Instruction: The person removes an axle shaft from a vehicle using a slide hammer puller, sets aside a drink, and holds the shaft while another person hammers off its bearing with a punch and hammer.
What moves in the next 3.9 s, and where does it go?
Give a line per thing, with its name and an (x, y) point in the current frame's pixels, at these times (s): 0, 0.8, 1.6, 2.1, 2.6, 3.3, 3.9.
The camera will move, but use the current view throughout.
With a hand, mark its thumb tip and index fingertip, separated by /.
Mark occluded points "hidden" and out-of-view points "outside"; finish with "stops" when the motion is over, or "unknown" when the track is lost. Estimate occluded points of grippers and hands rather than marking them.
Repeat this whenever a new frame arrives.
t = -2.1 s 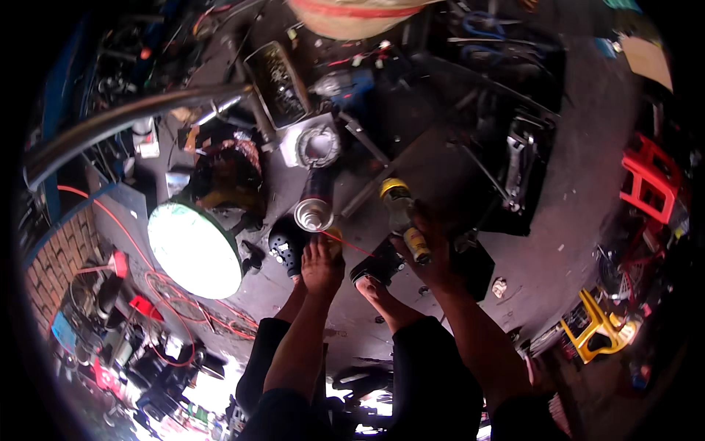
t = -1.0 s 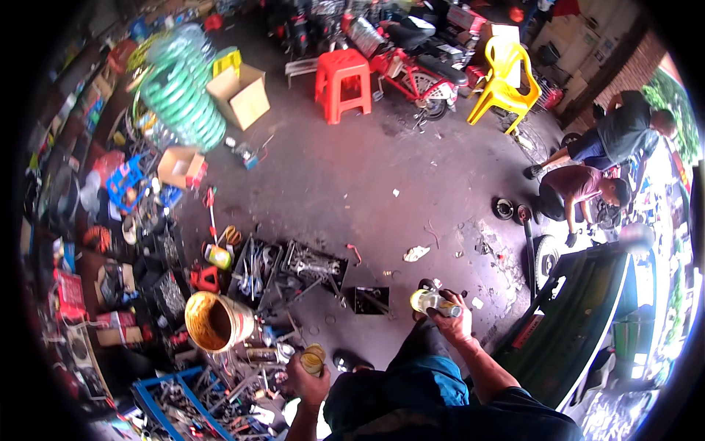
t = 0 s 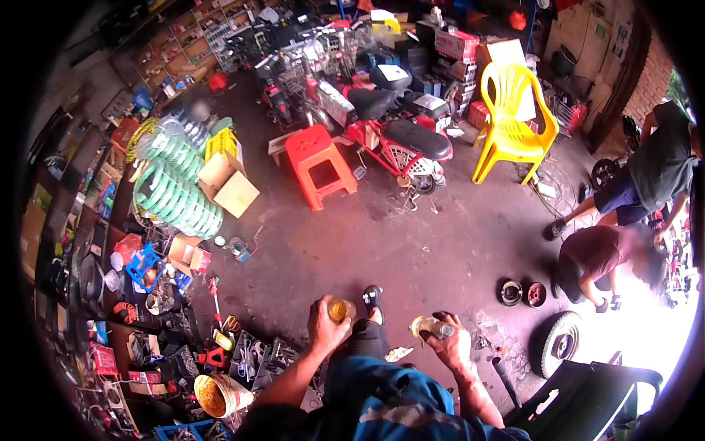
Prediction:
clear glass beer bottle: (431, 327) (498, 202) (526, 130) (512, 88) (496, 56) (469, 28) (469, 28)
small clear cup of beer: (340, 310) (410, 180) (428, 94) (438, 80) (438, 75) (445, 31) (456, 36)
left hand: (348, 320)/(330, 297) (416, 191)/(406, 168) (434, 100)/(420, 87) (444, 86)/(432, 73) (444, 80)/(431, 68) (449, 35)/(442, 27) (459, 38)/(452, 31)
right hand: (426, 335)/(436, 318) (496, 201)/(505, 197) (525, 129)/(529, 128) (512, 87)/(514, 87) (497, 53)/(496, 53) (467, 23)/(470, 25) (468, 26)/(474, 28)

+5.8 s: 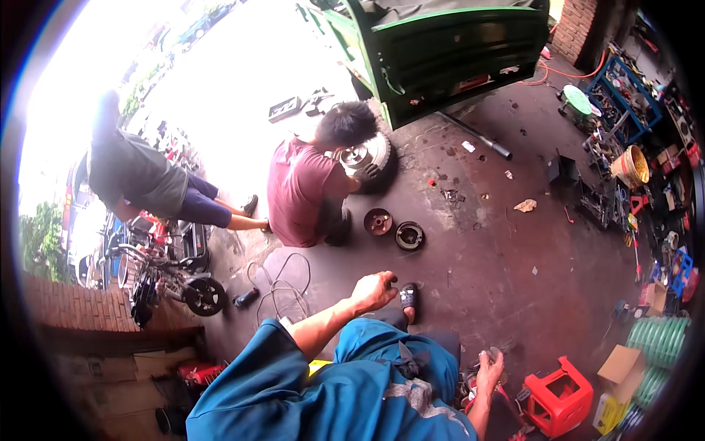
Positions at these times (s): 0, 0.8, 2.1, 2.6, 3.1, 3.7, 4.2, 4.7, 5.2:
left hand: (396, 292)/(394, 280) (404, 284)/(395, 277) (368, 303)/(360, 299) (345, 313)/(339, 311) (358, 314)/(352, 315) (369, 317)/(361, 319) (379, 304)/(371, 305) (388, 168)/(374, 161) (567, 85)/(570, 68)
right hand: (483, 353)/(492, 348) (525, 283)/(529, 277) (514, 314)/(514, 316) (496, 295)/(497, 296) (503, 242)/(504, 244) (501, 244)/(501, 247) (506, 243)/(507, 247) (493, 225)/(495, 227) (489, 237)/(490, 239)

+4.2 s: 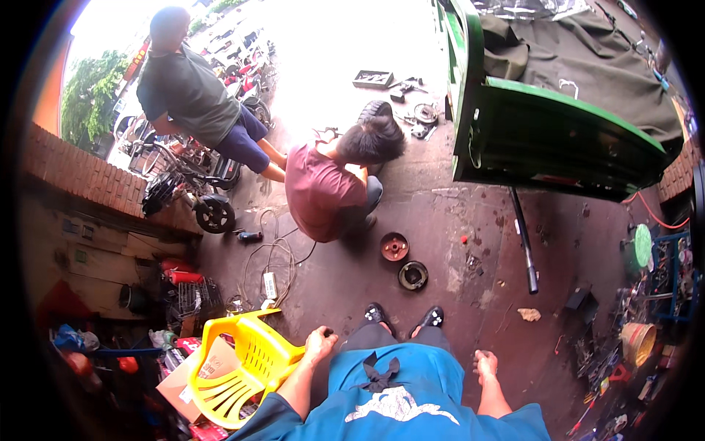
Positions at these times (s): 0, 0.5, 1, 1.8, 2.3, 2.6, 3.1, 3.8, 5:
left hand: (337, 336)/(332, 330) (408, 247)/(404, 226) (560, 414)/(594, 393) (315, 346)/(310, 339) (300, 323)/(297, 319) (291, 321)/(290, 318) (282, 319)/(281, 315) (255, 306)/(256, 304) (229, 272)/(231, 268)
right hand: (477, 351)/(477, 352) (476, 334)/(479, 334) (464, 343)/(466, 342) (484, 349)/(485, 350) (460, 337)/(464, 338) (437, 341)/(440, 342) (441, 352)/(444, 353) (390, 336)/(395, 337) (268, 293)/(274, 287)

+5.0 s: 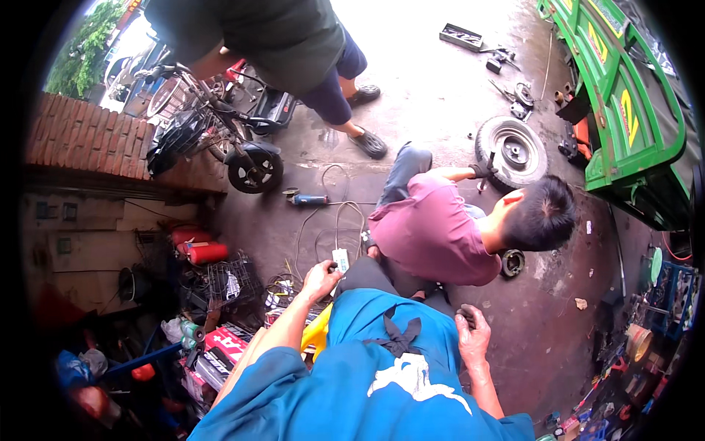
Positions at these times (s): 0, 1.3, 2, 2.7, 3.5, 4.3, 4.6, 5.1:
left hand: (341, 274)/(335, 265) (326, 202)/(329, 199) (397, 255)/(401, 245) (510, 271)/(509, 260) (601, 301)/(599, 292) (637, 274)/(630, 273) (648, 267)/(642, 264) (672, 247)/(668, 243)
right hand: (458, 317)/(463, 307) (396, 318)/(402, 321) (424, 352)/(428, 355) (482, 363)/(481, 363) (538, 384)/(535, 384) (622, 320)/(618, 322) (630, 310)/(625, 314) (650, 304)/(647, 307)

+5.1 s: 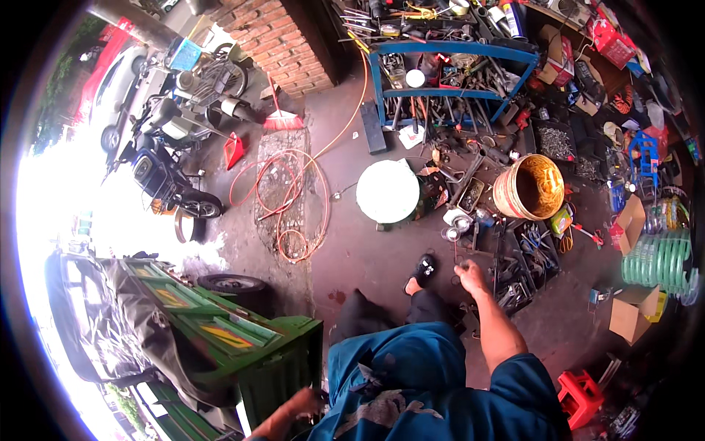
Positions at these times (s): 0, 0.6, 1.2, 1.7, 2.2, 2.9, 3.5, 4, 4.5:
round green rolling stool: (388, 191) (388, 191) (388, 191) (380, 203) (359, 209) (362, 206) stops
left hand: (327, 399)/(327, 394) (329, 223)/(328, 214) (363, 180)/(363, 176) (378, 187)/(383, 179) (352, 200)/(354, 199) (395, 145)/(404, 139) (391, 145)/(398, 137) (383, 146)/(393, 139) (380, 152)/(388, 146)
right hand: (456, 268)/(461, 266) (435, 246)/(440, 247) (412, 214)/(417, 217) (398, 205)/(409, 203) (370, 217)/(373, 219) (422, 160)/(431, 159) (402, 188)/(412, 180) (394, 196)/(404, 182) (397, 199)/(405, 187)

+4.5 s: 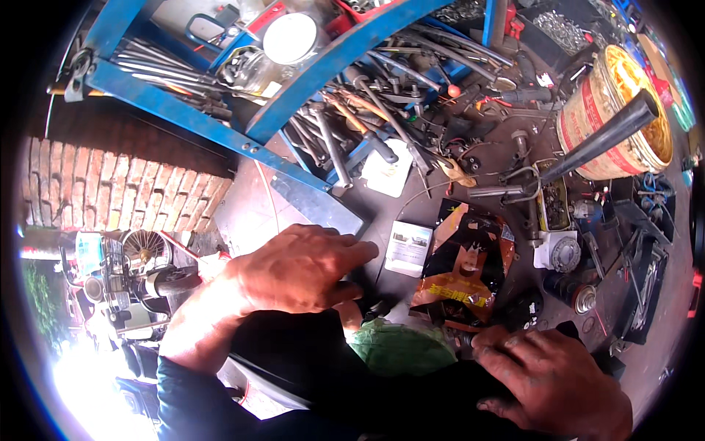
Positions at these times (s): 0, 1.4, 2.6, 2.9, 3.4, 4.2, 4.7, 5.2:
left hand: (356, 290)/(365, 256) (321, 349)/(364, 321) (361, 272)/(371, 249) (381, 204)/(385, 187) (361, 140)/(374, 130) (467, 327)/(472, 317) (456, 331)/(460, 322) (464, 314)/(471, 305)
right hand: (491, 404)/(490, 354) (409, 162)/(422, 137) (360, 92)/(362, 103) (417, 263)/(448, 208) (484, 371)/(492, 370) (465, 368)/(465, 392) stops

